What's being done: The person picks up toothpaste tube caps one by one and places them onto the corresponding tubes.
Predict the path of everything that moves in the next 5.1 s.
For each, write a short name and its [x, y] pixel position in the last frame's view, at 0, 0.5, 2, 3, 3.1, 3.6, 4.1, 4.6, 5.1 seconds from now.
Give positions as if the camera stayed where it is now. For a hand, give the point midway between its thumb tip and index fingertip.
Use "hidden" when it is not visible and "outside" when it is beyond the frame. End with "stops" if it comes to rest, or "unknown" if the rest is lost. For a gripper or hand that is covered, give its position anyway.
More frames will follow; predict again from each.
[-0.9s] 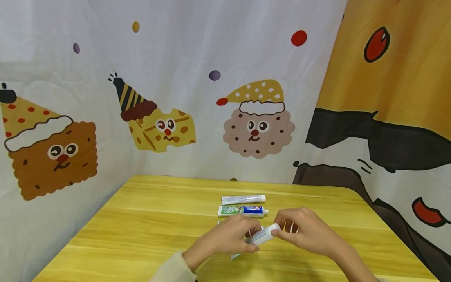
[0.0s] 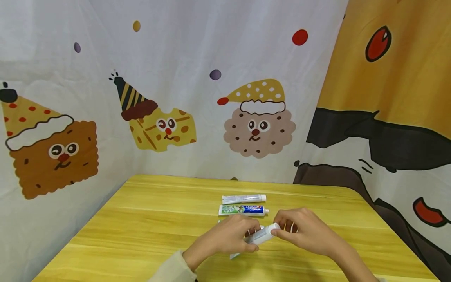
silver-white toothpaste tube: [254, 240] [253, 240] [254, 239] [248, 230] [248, 230] [244, 238] [247, 247] [248, 249] [241, 248]
wide white toothpaste cap: [274, 229] [272, 229] [273, 227] [268, 220] [268, 221] [267, 233] [271, 247] [270, 252] [271, 253]
left hand: [260, 245] [260, 244] [261, 244] [255, 234] [255, 235] [250, 243] [251, 255] [251, 252] [253, 230]
right hand: [274, 232] [275, 232] [276, 230] [282, 225] [283, 224] [285, 223] [290, 219] [290, 216] [289, 212]

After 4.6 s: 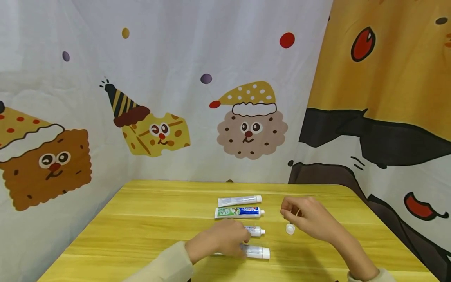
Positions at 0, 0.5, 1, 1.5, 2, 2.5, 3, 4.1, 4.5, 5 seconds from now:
green and white toothpaste tube: [248, 231] [248, 231] [248, 231] [242, 232] [243, 231] [243, 223] [241, 218] stops
round white toothpaste cap: [290, 229] [290, 229] [290, 229] [289, 228] [288, 229] [285, 209] [271, 197] [263, 207] stops
left hand: [247, 254] [248, 232] [244, 234] [243, 237] [242, 233] [248, 224] stops
right hand: [283, 216] [283, 212] [285, 223] [286, 232] [287, 232] [281, 213] [272, 200] [266, 208] stops

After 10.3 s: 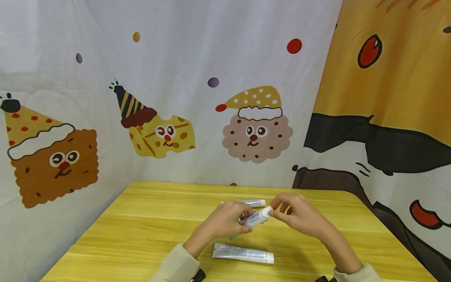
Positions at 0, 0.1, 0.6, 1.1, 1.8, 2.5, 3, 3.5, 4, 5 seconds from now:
green and white toothpaste tube: [249, 222] [249, 222] [249, 222] [250, 222] [250, 222] [250, 224] [249, 225] [249, 225] [248, 226] [246, 234]
round white toothpaste cap: [268, 211] [268, 211] [268, 212] [269, 213] [269, 213] [268, 215] [268, 216] [268, 217] [268, 218] [268, 233]
left hand: [254, 226] [254, 226] [254, 225] [255, 227] [255, 228] [255, 228] [254, 229] [254, 229] [252, 230] [247, 239]
right hand: [271, 214] [270, 213] [269, 214] [270, 215] [270, 216] [269, 217] [268, 217] [268, 217] [272, 213] [279, 208]

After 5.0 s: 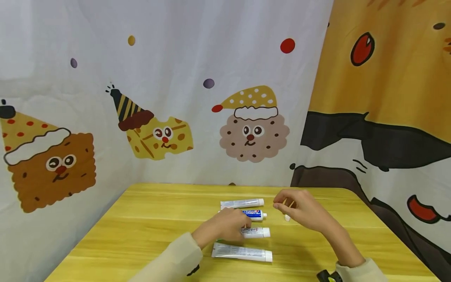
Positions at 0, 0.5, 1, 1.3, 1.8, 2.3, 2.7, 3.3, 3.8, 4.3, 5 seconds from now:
small white toothpaste cap: [288, 218] [288, 218] [288, 218] hidden hidden hidden [287, 202] [282, 183] [277, 186] [274, 190] [275, 193]
left hand: [245, 238] [251, 237] [251, 216] [248, 217] [246, 217] [242, 220] [246, 213] [256, 212] [257, 215] [258, 216] [256, 213]
right hand: [276, 207] [285, 197] [283, 200] [282, 210] [288, 223] [286, 217] [285, 206] [280, 184] [277, 186] [274, 190] [274, 194]

